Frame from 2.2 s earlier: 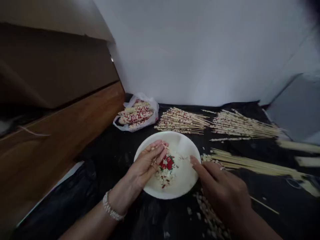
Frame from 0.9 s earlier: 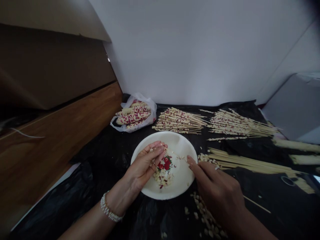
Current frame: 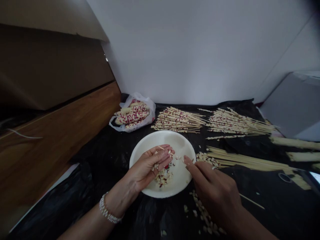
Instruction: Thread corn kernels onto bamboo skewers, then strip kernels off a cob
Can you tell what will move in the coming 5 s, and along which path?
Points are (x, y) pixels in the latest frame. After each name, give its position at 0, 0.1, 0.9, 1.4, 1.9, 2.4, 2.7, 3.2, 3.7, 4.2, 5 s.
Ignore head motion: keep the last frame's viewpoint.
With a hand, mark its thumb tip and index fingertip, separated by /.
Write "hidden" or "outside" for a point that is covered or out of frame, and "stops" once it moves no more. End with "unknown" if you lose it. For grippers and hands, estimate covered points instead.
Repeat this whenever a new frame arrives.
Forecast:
left hand: (168, 152)/(168, 147) (169, 153)/(170, 149) (163, 150)/(166, 145) (162, 151)/(163, 143) (161, 149)/(162, 143) (160, 147)/(161, 144) (159, 148)/(160, 144) (160, 147)/(162, 144) (168, 154)/(170, 151) (164, 153)/(166, 145) (161, 149)/(165, 144)

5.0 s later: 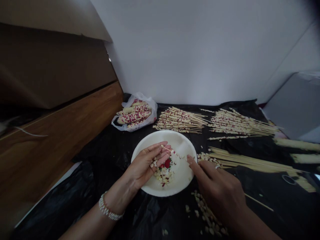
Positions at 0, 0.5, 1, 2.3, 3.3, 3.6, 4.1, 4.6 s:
left hand: (163, 148)/(166, 143) (162, 148)/(164, 143) (162, 148)/(165, 144) (163, 148)/(163, 144) (162, 148)/(161, 143) (162, 147)/(161, 142) (169, 152)/(167, 148) (162, 158)/(165, 144)
right hand: (205, 172)/(189, 158) (205, 173)/(189, 159) (206, 171)/(190, 157) (205, 174)/(189, 159) (205, 174)/(190, 159) (205, 174)/(189, 160) (204, 175)/(189, 160) (196, 167)/(185, 159)

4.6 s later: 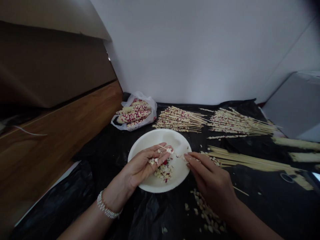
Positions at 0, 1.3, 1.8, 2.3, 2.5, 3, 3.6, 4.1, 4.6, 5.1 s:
left hand: (161, 157)/(165, 143) (159, 147)/(166, 145) (161, 147)/(164, 142) (159, 145)/(163, 142) (159, 146)/(161, 141) (161, 147)/(160, 143) (161, 146)/(162, 142) (163, 146)/(164, 142) (158, 144)/(160, 140) (160, 145)/(162, 142)
right hand: (195, 166)/(185, 157) (198, 168)/(187, 157) (200, 169)/(188, 157) (203, 170)/(190, 157) (204, 170)/(189, 157) (205, 174)/(189, 160) (201, 172)/(187, 158) stops

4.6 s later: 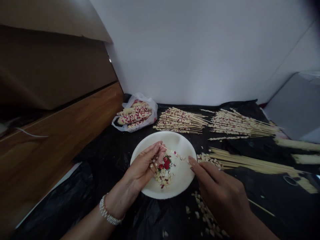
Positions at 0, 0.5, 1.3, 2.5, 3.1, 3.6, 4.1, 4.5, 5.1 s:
left hand: (159, 146)/(161, 142) (160, 147)/(163, 144) (165, 160)/(169, 147) (162, 150)/(165, 145) (160, 149)/(162, 144) (161, 150)/(164, 146) (160, 149)/(164, 143) (163, 152)/(169, 149) (161, 153)/(166, 144)

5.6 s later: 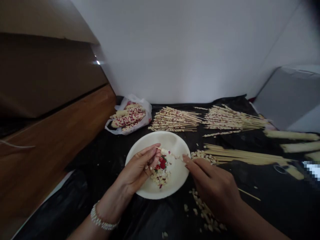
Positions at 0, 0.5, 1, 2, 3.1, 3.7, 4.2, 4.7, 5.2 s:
left hand: (155, 150)/(159, 145) (157, 151)/(159, 145) (155, 150)/(158, 145) (154, 150)/(156, 148) (153, 153)/(153, 146) (153, 153)/(152, 145) (154, 153)/(154, 146) (159, 154)/(159, 149) (155, 164)/(157, 147)

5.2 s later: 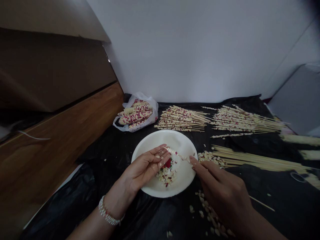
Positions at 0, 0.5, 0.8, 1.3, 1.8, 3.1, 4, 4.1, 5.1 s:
left hand: (162, 162)/(165, 145) (160, 149)/(163, 144) (160, 149)/(163, 143) (160, 149)/(163, 143) (160, 149)/(164, 145) (165, 150)/(168, 147) (165, 153)/(169, 144) (165, 152)/(169, 145) (162, 150)/(166, 144)

